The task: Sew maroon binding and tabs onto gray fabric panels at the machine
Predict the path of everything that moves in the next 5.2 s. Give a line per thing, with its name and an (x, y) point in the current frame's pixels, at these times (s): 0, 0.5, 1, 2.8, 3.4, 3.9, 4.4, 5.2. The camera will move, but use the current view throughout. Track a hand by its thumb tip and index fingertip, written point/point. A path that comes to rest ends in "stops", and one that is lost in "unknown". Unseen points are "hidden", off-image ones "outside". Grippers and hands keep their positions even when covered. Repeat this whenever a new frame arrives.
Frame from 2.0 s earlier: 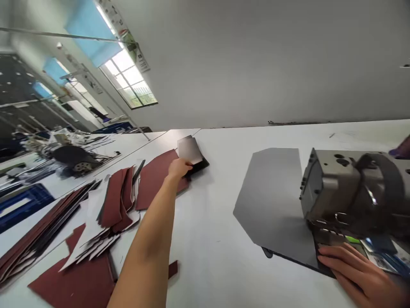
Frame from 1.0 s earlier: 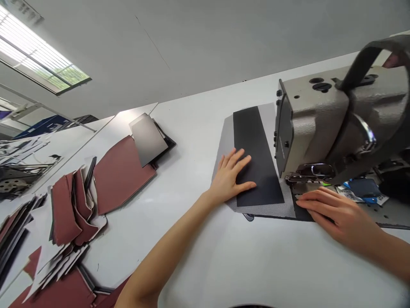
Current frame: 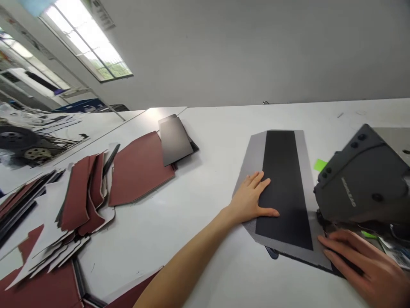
gray fabric panel with maroon backing: (279, 192) (279, 192) (279, 192) (280, 191) (281, 190) (282, 189) (282, 189) (283, 171)
long black stiffener sheet: (283, 187) (286, 184) (287, 184) (290, 186) (292, 186) (291, 185) (291, 186) (292, 167)
left hand: (280, 219)/(270, 181) (281, 216)/(274, 182) (283, 217)/(278, 184) (308, 275)/(297, 242) (301, 250)/(292, 245) (303, 250)/(315, 252) (294, 246)/(323, 253) (300, 216)/(316, 222)

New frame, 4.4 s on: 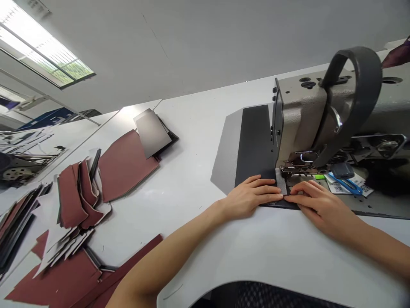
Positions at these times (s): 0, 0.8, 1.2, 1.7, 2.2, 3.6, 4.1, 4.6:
gray fabric panel with maroon backing: (247, 157) (250, 141) (249, 141) (249, 140) (250, 141) (237, 236) (234, 229) (227, 234)
long black stiffener sheet: (256, 152) (257, 136) (256, 135) (256, 136) (256, 135) (232, 214) (232, 206) (224, 212)
left hand: (261, 198)/(282, 198) (265, 176)/(280, 178) (265, 173)/(279, 179) (262, 173)/(278, 178) (263, 174)/(278, 178) (297, 240)/(292, 206) unknown
right hand: (300, 201)/(282, 200) (303, 188)/(287, 182) stops

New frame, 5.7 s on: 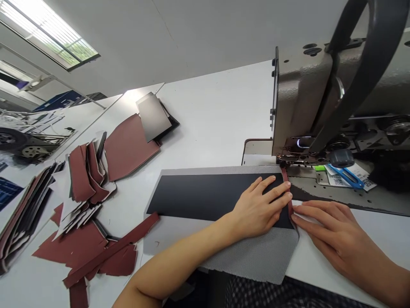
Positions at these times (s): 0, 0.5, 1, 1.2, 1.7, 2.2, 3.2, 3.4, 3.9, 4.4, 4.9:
gray fabric panel with maroon backing: (221, 219) (220, 220) (221, 220) (221, 220) (219, 208) (222, 184) (220, 177) (220, 177) (230, 180) (227, 178) (215, 178)
long black stiffener sheet: (218, 198) (217, 197) (217, 197) (218, 197) (217, 188) (218, 168) (221, 162) (220, 162) (228, 164) (227, 163) (217, 163)
left hand: (279, 210)/(290, 197) (280, 208)/(286, 194) (283, 207)/(283, 191) (280, 205)/(288, 190) (279, 199)/(285, 184) (278, 174)/(274, 167) (287, 205)/(278, 187) (284, 206)/(276, 192) (288, 193)/(281, 191) (279, 185)/(280, 180) (266, 192)/(282, 189)
right hand: (311, 228)/(290, 220) (312, 220)/(288, 218) (312, 222)/(291, 219) (312, 220)/(289, 217) (307, 210)/(285, 213) (304, 188)/(283, 186) (295, 184)/(283, 183) (293, 184)/(282, 183) unknown

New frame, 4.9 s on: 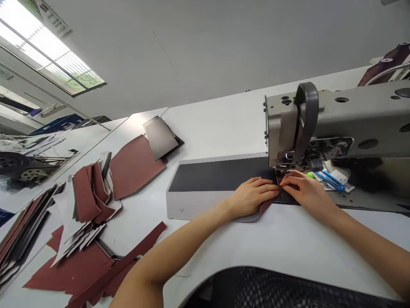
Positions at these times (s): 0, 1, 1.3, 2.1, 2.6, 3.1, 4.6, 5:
gray fabric panel with maroon backing: (221, 189) (223, 185) (223, 185) (224, 177) (224, 177) (219, 199) (226, 210) (225, 188)
long black stiffener sheet: (223, 175) (224, 173) (224, 174) (225, 165) (224, 166) (218, 187) (221, 196) (222, 176)
left hand: (267, 199)/(280, 195) (269, 200)/(277, 197) (269, 200)/(276, 197) (268, 185)/(276, 183) (268, 185)/(276, 182) (271, 190)/(278, 182) (275, 202)/(283, 199) (269, 181)/(276, 181)
right hand: (286, 184)/(283, 190) (293, 196)/(281, 188) (296, 192)/(282, 189) (297, 188)/(281, 179) (294, 188)/(278, 179) (292, 187)/(285, 185) (299, 201)/(286, 202) (294, 185)/(281, 181)

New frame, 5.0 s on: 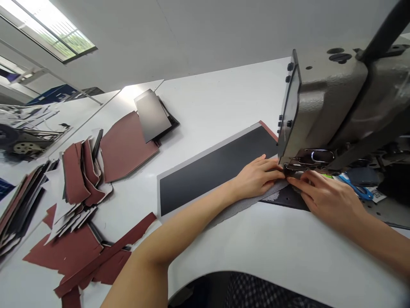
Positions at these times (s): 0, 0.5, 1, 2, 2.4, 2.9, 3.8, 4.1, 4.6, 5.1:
gray fabric panel with maroon backing: (221, 183) (223, 178) (245, 242) (250, 234) (252, 239) (252, 239) (251, 238) (250, 240) (250, 235) (247, 222)
long black stiffener sheet: (219, 169) (221, 164) (225, 235) (233, 219) (232, 228) (232, 228) (231, 229) (230, 230) (232, 225) (231, 212)
small black tab: hidden hidden hidden hidden (328, 212) (311, 226) (292, 205) (293, 204) (290, 198) (288, 184)
left hand: (274, 178)/(283, 178) (273, 169)/(283, 170) (285, 201)/(284, 183) (288, 213)/(292, 205) (328, 234)/(318, 208) (303, 226)/(309, 217) (287, 228)/(289, 210) (285, 227)/(289, 211) (285, 222)/(287, 207) (284, 201)/(287, 190)
right hand: (306, 187)/(290, 179) (303, 185)/(291, 179) (304, 194)/(288, 193) unknown

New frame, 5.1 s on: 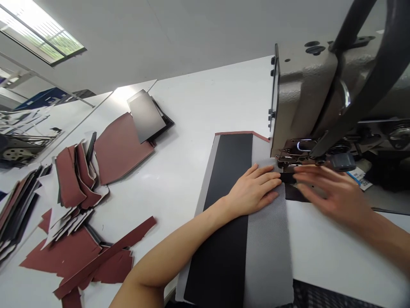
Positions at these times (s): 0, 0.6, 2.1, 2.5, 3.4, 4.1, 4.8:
gray fabric panel with maroon backing: (242, 214) (241, 216) (246, 198) (246, 198) (246, 196) (248, 175) (245, 175)
long black stiffener sheet: (226, 205) (224, 210) (231, 192) (231, 192) (230, 189) (234, 172) (233, 171)
small white label: hidden hidden (366, 177) (273, 192) (280, 175) (277, 162) (272, 157)
left hand: (277, 193)/(281, 183) (278, 194)/(280, 183) (290, 203)/(295, 197) (274, 187)/(276, 187) (273, 188)/(280, 181) (271, 166)/(276, 165) (278, 201)/(284, 195)
right hand: (304, 181)/(295, 177) (291, 196)/(282, 184) (365, 190)/(363, 194) (315, 207)/(300, 202) (300, 183)/(283, 179) (300, 184)/(287, 182) (377, 173)/(373, 164)

